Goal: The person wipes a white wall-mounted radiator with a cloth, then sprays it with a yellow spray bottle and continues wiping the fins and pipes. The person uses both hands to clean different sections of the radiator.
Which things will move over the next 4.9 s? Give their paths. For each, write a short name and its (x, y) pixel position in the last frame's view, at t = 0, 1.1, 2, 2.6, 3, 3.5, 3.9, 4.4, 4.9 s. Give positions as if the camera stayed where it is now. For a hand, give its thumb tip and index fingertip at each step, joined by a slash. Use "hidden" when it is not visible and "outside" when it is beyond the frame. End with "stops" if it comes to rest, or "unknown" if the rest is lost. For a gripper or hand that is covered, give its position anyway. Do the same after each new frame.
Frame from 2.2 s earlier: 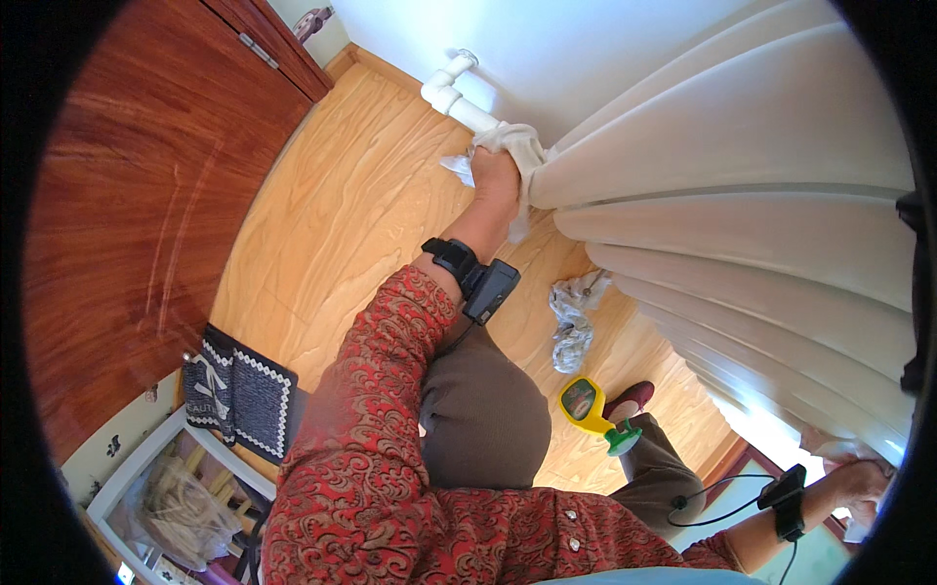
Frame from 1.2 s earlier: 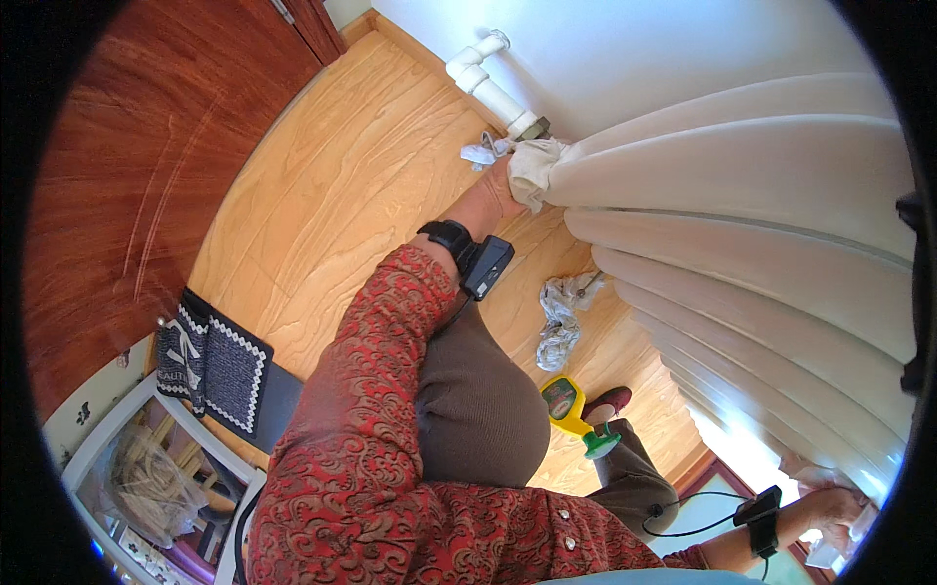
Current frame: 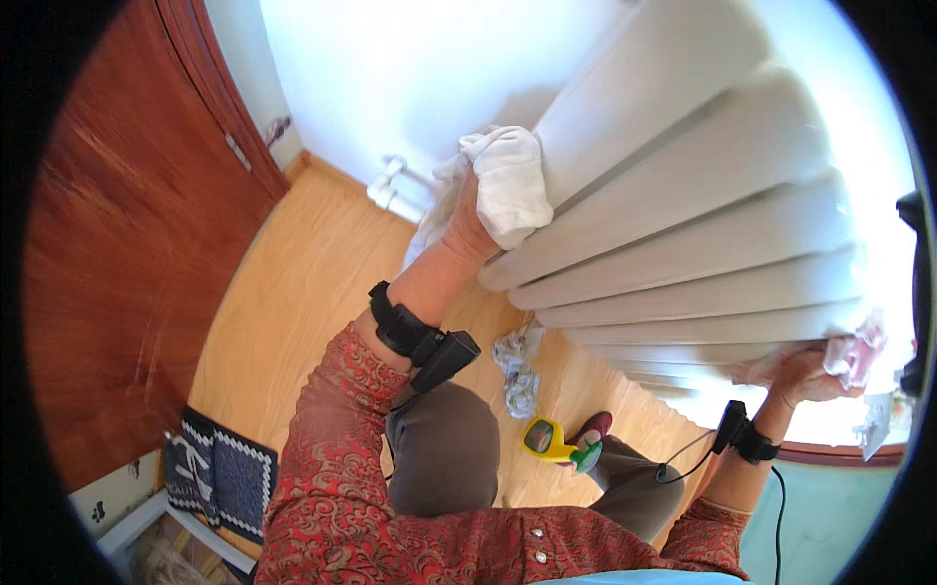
off-white cloth: (501, 184) (524, 305) (559, 379) (636, 438) (546, 401) (513, 266) (626, 68) (441, 214) (469, 289)
pink cloth: (834, 355) (765, 371) (642, 432) (630, 423) (624, 421) (624, 419) (625, 421) (627, 431) (627, 431)
left hand: (530, 184)/(535, 167) (450, 216)/(500, 241) (539, 327)/(578, 318) (657, 434)/(675, 372) (547, 260)/(586, 226) (501, 179)/(541, 180) (674, 74)/outside (461, 202)/(428, 191) (436, 244)/(449, 232)
right hand: (846, 350)/(858, 352) (808, 373)/(816, 348) (675, 414)/(671, 399) (660, 403)/(654, 391) (656, 401)/(649, 387) (655, 400)/(650, 386) (651, 404)/(646, 391) (651, 414)/(644, 401) (646, 416)/(639, 408)

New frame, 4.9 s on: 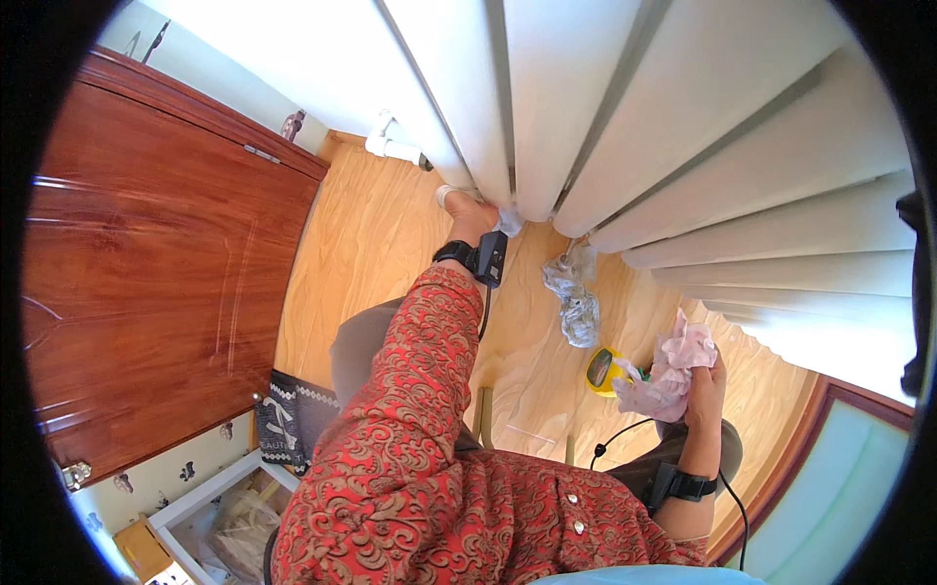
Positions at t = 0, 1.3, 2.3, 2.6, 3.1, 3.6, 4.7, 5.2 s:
off-white cloth: (498, 215) (447, 125) (505, 199) (508, 164) outside (513, 167) (527, 203) outside
pink cloth: (672, 366) (655, 365) (647, 358) stops
left hand: (452, 177)/(466, 163) (446, 116)/(460, 90) (489, 175)/(506, 165) (477, 112)/(514, 101) outside (532, 161)/(506, 134) (498, 143)/(520, 130) outside
right hand: (694, 347)/(688, 336) (672, 347)/(669, 332) (661, 346)/(660, 335) (659, 339)/(661, 330) (656, 341)/(658, 324) (659, 350)/(656, 338) stops

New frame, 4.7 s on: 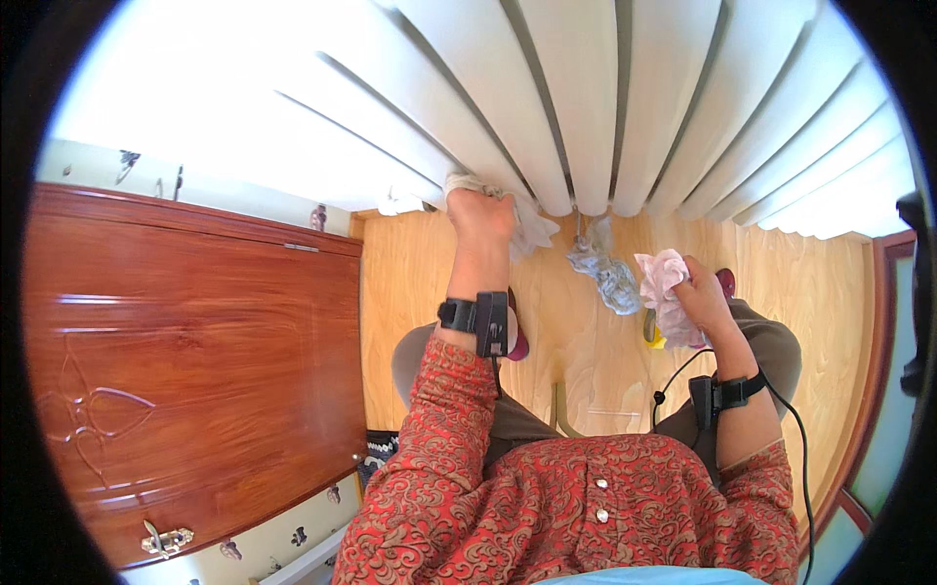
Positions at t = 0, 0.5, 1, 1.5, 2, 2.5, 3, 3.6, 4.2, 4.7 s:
off-white cloth: (505, 202) (366, 7) (473, 176) (526, 227) (520, 207) (392, 57) (480, 130) (548, 229) (556, 225) (558, 212)
left hand: (461, 167)/(475, 151) (374, 13)/(344, 1) (525, 174)/(500, 162) (551, 224)/(537, 214) (511, 199)/(507, 192) (437, 44)/(418, 34) (571, 131)/(550, 123) (579, 231)/(566, 229) (541, 211)/(549, 200) (511, 200)/(537, 172)

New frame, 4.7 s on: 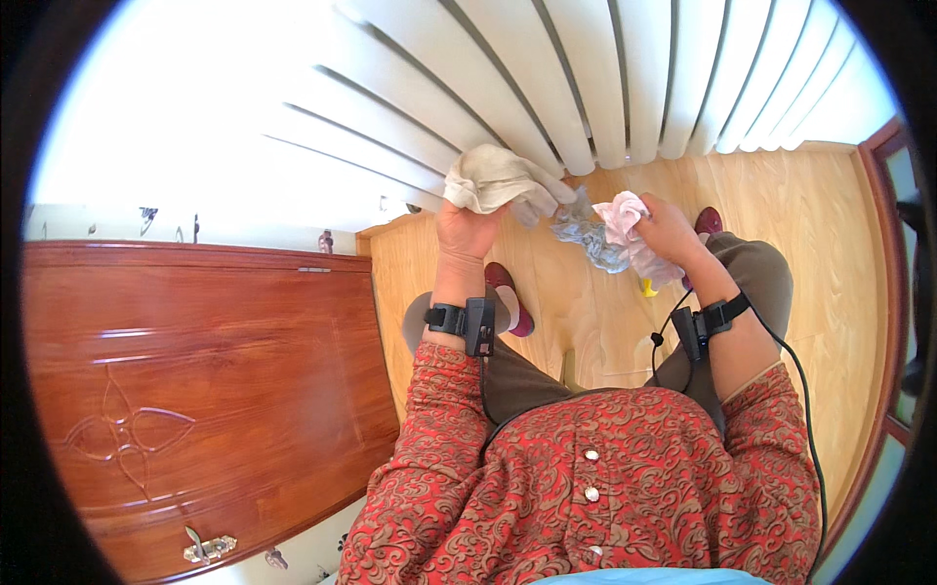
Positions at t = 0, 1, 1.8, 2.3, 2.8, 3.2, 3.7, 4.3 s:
off-white cloth: (501, 180) (419, 192) (399, 40) (515, 166) (561, 200) (559, 196) (564, 190) (461, 62)
left hand: (456, 178)/(477, 151) (423, 170)/(400, 128) (443, 15)/(426, 7) (547, 163)/(537, 157) (580, 194)/(579, 191) (533, 183)/(538, 172) (537, 175)/(545, 164) (420, 50)/(429, 16)
right hand: (633, 218)/(632, 209) (639, 212)/(639, 203) (642, 222)/(638, 211) (646, 227)/(645, 220) (647, 225)/(649, 221) (650, 231)/(647, 224) (648, 228)/(648, 225) (640, 217)/(645, 212)

